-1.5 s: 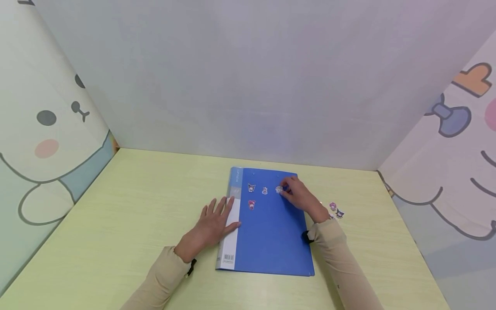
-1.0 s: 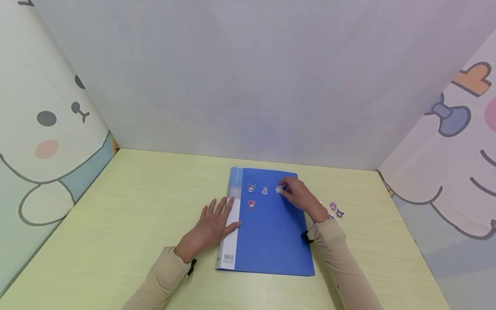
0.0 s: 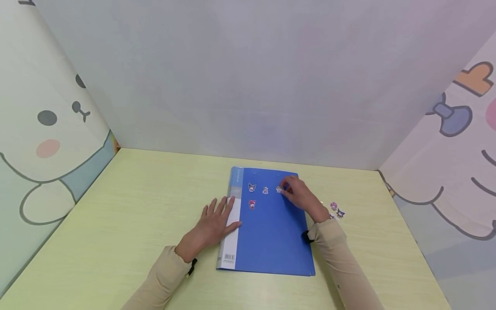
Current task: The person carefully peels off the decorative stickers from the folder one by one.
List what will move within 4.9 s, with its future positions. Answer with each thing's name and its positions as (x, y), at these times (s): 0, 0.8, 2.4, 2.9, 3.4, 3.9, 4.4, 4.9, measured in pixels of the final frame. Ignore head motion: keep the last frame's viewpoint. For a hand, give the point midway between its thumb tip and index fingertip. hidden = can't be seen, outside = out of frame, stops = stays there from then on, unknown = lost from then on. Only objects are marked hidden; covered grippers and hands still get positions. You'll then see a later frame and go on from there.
wide white cartoon sticker: (280, 189) (279, 190) (281, 191) (289, 191) (299, 192) (308, 194) (312, 196) (312, 196)
right hand: (283, 191) (282, 189) (285, 192) (293, 192) (304, 192) (313, 194) (317, 196) (316, 198)

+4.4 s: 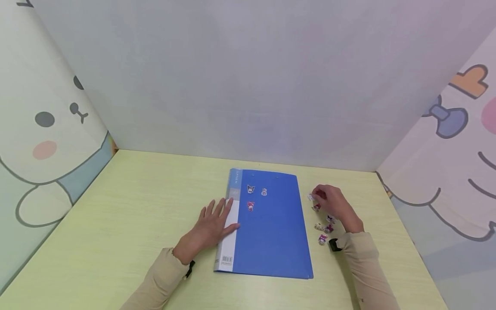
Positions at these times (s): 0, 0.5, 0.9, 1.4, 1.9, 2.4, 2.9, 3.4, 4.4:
right hand: (316, 198) (315, 199) (315, 199) (314, 200) (307, 195) (295, 193) (282, 191) (272, 192) (265, 194)

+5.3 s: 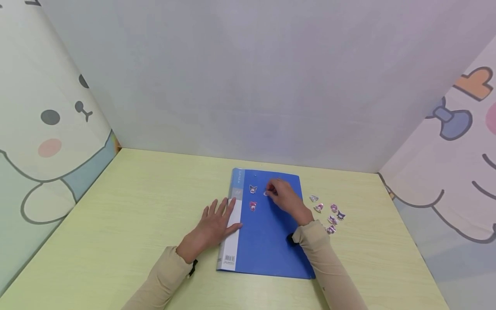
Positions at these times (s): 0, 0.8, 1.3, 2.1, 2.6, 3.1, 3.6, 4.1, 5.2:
small white cartoon sticker: (267, 193) (268, 193) (273, 196) (282, 203) (288, 208) (294, 212) (300, 218) (312, 227) (338, 246)
right hand: (267, 194) (270, 192) (276, 194) (287, 203) (292, 208) (298, 213) (305, 220) (317, 228) (340, 247)

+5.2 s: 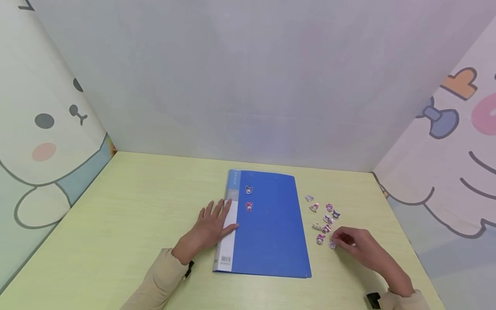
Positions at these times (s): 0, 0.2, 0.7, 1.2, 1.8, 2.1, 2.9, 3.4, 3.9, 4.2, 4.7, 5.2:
right hand: (335, 245) (336, 247) (336, 245) (334, 241) (322, 226) (315, 222) (301, 213) (291, 210) (281, 206) (276, 205) (263, 205) (253, 207)

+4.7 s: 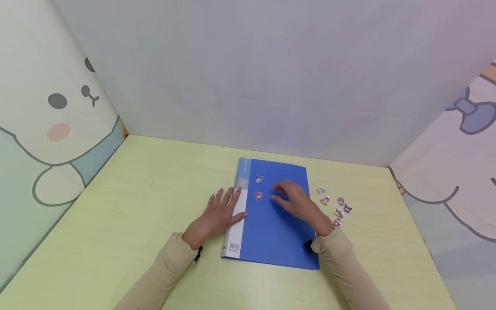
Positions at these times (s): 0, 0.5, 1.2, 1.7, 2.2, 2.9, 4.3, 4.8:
pink My Melody sticker: (258, 195) (258, 195) (259, 196) (258, 196) (258, 196) (268, 198) (299, 204) (309, 208)
right hand: (273, 196) (262, 198) (259, 200) (259, 199) (260, 196) (268, 197) (302, 202) (313, 207)

